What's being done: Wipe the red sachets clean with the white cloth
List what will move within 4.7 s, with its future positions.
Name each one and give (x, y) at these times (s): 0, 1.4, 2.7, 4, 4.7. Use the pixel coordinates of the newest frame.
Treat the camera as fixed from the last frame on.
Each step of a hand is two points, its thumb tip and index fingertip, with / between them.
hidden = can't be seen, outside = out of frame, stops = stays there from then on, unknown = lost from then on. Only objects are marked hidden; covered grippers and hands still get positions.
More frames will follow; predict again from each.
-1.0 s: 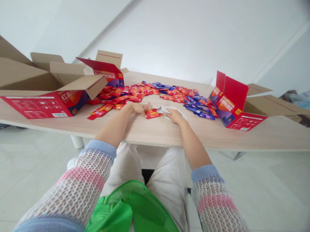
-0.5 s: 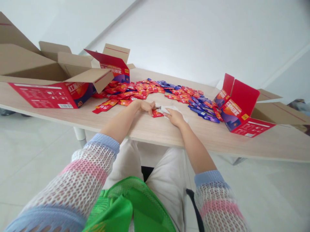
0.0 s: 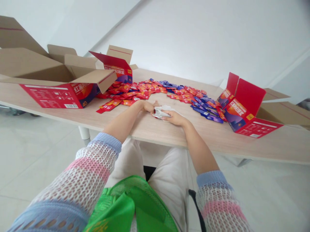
white cloth: (162, 112) (172, 109) (173, 106) (183, 102) (178, 99)
red sachet: hidden (160, 112) (167, 115) (170, 112) (167, 115)
right hand: (162, 120)/(158, 114) (168, 110)/(171, 108) (174, 104)/(174, 105) (182, 103)/(187, 103) (180, 103)/(180, 99)

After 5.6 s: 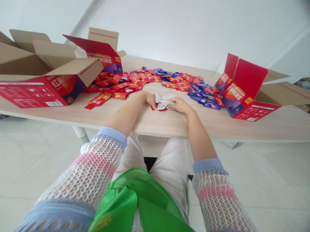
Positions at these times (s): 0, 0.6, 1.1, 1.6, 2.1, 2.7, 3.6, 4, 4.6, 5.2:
white cloth: (164, 101) (173, 101) (180, 94) (166, 102) (179, 99) (171, 104) (176, 94) (165, 104) (175, 98) (170, 106)
red sachet: (159, 108) (162, 107) (162, 105) (161, 107) (166, 105) (165, 108) (165, 107) (160, 109) stops
left hand: (157, 111)/(164, 103) (156, 111)/(162, 97) (154, 110)/(163, 98) (158, 112)/(162, 103) (159, 112)/(163, 100) (159, 113)/(163, 101) (155, 114)/(162, 100) (155, 115)/(162, 100) stops
right hand: (167, 108)/(164, 104) (169, 102)/(179, 101) (179, 91)/(182, 90) (165, 101)/(164, 99) (180, 95)/(182, 95) (169, 103)/(167, 100) (176, 91)/(178, 93) (164, 103)/(164, 101) (174, 94)/(175, 93) (165, 102)/(169, 101)

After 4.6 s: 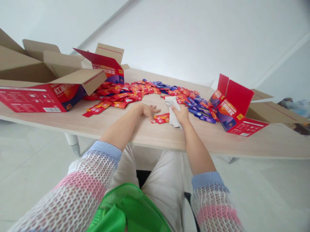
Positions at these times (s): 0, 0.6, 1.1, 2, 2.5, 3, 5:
white cloth: (173, 110) (168, 117) (167, 118) (164, 119) (170, 116) (172, 114) (166, 113)
red sachet: (162, 119) (159, 119) (163, 117) (156, 118) (163, 116) (164, 117) (156, 114)
left hand: (153, 124)/(161, 110) (155, 124)/(159, 110) (155, 123)/(159, 110) (156, 123)/(158, 111) (159, 122)/(160, 110) (162, 121)/(155, 103) (153, 119)/(155, 108)
right hand: (173, 106)/(173, 106) (164, 113)/(167, 113) unknown

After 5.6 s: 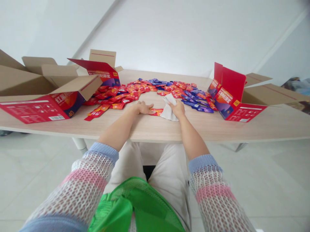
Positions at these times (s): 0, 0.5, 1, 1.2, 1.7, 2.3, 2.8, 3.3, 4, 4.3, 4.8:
white cloth: (169, 107) (171, 103) (162, 110) (165, 107) (158, 116) (165, 110) (163, 109) (156, 110) (174, 106) (163, 107) (165, 107)
red sachet: (156, 112) (156, 108) (153, 108) (154, 106) (155, 109) (155, 112) (153, 113) (156, 113) (161, 112) (157, 112) (160, 112)
left hand: (154, 114)/(152, 105) (152, 108)/(150, 107) (147, 111)/(152, 111) (144, 111)/(148, 111) (147, 116)/(149, 116) (150, 117)/(151, 116) (150, 117)/(152, 115) unknown
right hand: (168, 102)/(172, 102) (171, 97)/(174, 97) (159, 110)/(163, 105) (165, 108)/(168, 105) (156, 112)/(156, 110) (173, 105)/(170, 106) (161, 104)/(166, 102) (156, 112)/(157, 109) (177, 106)/(177, 105) (164, 105)/(162, 102) (168, 108)/(167, 106)

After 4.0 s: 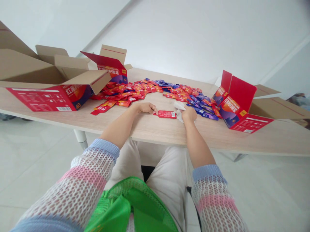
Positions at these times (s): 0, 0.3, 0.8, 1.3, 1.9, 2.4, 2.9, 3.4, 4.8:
white cloth: (179, 110) (168, 109) (170, 110) (179, 104) (168, 111) (177, 108) (164, 113) (183, 111) (177, 110)
red sachet: (166, 114) (161, 114) (165, 114) (165, 114) (160, 114) (165, 113) stops
left hand: (154, 115)/(157, 115) (156, 116)/(157, 115) (156, 117)/(157, 115) (154, 117)/(157, 115) (154, 116)/(160, 109) (153, 116)/(160, 109) unknown
right hand: (182, 109)/(182, 108) (170, 107)/(168, 104) (173, 111)/(172, 108) (184, 105)/(183, 99) (173, 110)/(166, 108) (183, 108)/(178, 104) (170, 112)/(163, 111) (185, 108)/(183, 107) (181, 110)/(178, 106)

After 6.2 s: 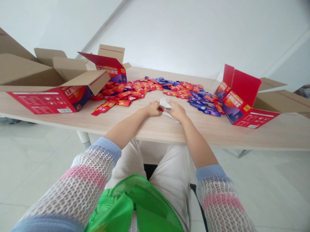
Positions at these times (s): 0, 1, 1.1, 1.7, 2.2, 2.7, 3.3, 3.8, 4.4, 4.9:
white cloth: (167, 108) (180, 105) (180, 105) (166, 104) (178, 106) (168, 108) (181, 106) (179, 106) (177, 102) (161, 105)
red sachet: hidden (168, 110) (168, 110) (166, 110) (169, 109) (170, 109) (170, 109) (170, 110) (167, 104) (157, 110)
right hand: (167, 110)/(166, 104) (175, 106)/(182, 106) (174, 107)/(180, 105) (170, 109)/(167, 105) (182, 106)/(179, 105) (170, 109)/(166, 104) (181, 108)/(181, 105) (179, 108)/(179, 106) (178, 102)/(177, 97) (165, 109)/(160, 103)

